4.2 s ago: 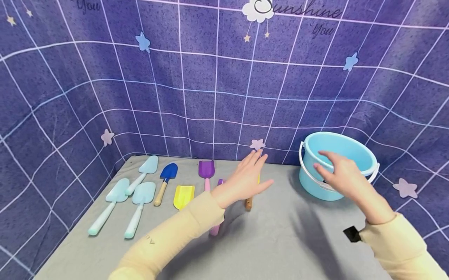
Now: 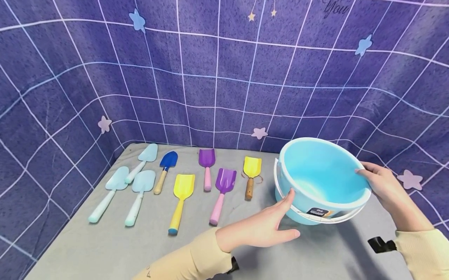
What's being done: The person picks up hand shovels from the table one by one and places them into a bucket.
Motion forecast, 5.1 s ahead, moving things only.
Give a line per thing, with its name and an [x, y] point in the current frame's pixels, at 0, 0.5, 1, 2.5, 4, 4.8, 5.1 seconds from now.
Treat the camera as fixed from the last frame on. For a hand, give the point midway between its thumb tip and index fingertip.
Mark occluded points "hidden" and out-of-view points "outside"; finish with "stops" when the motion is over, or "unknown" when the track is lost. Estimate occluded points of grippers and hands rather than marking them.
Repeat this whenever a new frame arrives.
light blue plastic bucket: [321, 180] [316, 188] stops
yellow shovel with wooden handle: [251, 177] [251, 177] [251, 177] [252, 173] [247, 167] [262, 138] [273, 148]
left hand: [292, 209] [289, 220] [279, 215] [248, 186] [239, 168] [242, 142] [252, 149]
right hand: [351, 167] [343, 172] [344, 174] [330, 167] stops

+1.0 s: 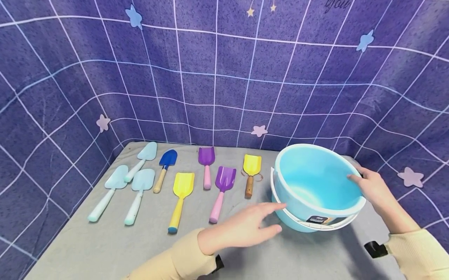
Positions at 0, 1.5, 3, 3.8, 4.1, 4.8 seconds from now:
yellow shovel with wooden handle: [251, 174] [252, 172] [246, 166] [262, 136] [272, 147] [287, 171]
left hand: [278, 215] [248, 185] [239, 167] [241, 141] [251, 148] [272, 165]
right hand: [344, 172] [330, 165] stops

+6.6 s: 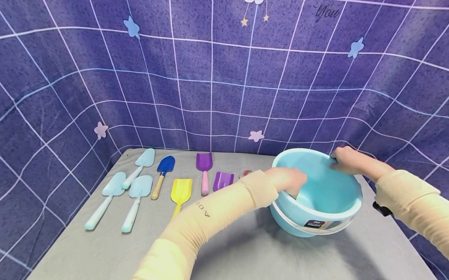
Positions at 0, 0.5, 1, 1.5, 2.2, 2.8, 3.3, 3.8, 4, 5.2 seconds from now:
purple shovel with pink handle: [223, 183] [223, 183] [223, 183] [223, 183] [223, 183] [223, 183] [223, 183] [219, 197] [219, 197] [215, 187]
left hand: [290, 193] [290, 193] [289, 192] [292, 188] [271, 174] [225, 179] [213, 198] [214, 209] [215, 208] [210, 191]

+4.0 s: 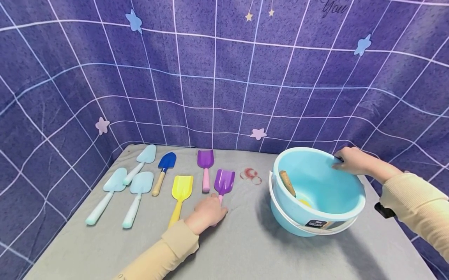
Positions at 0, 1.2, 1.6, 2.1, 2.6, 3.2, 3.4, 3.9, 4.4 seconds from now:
purple shovel with pink handle: [221, 195] [217, 186] [215, 172] [221, 150] [245, 134] [278, 138] [288, 144] [300, 171] [304, 193]
left hand: [216, 206] [211, 188] [209, 176] [213, 152] [231, 135] [262, 138] [272, 142] [285, 163] [294, 185]

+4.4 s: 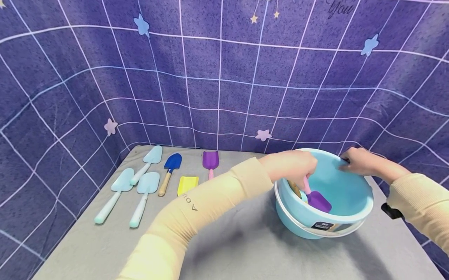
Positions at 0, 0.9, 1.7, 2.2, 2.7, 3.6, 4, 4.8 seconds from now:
purple shovel with pink handle: [309, 194] [307, 203] [307, 203] [302, 198] stops
left hand: [300, 186] [300, 198] [297, 193] [295, 191] [293, 187] [260, 171] [233, 179] [185, 204]

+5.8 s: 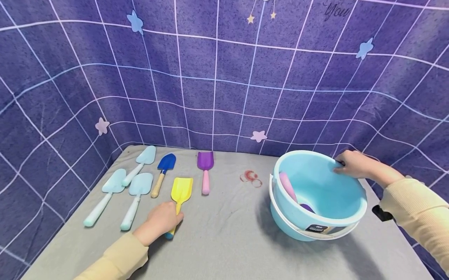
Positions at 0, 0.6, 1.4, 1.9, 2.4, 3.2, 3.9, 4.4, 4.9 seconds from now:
yellow shovel with blue-tipped yellow handle: [179, 205] [176, 202] [172, 193] [175, 178] [188, 156] [236, 138] [283, 155] [298, 170] [305, 186]
left hand: [173, 216] [165, 208] [161, 195] [163, 177] [174, 157] [219, 136] [268, 149] [286, 162] [298, 177]

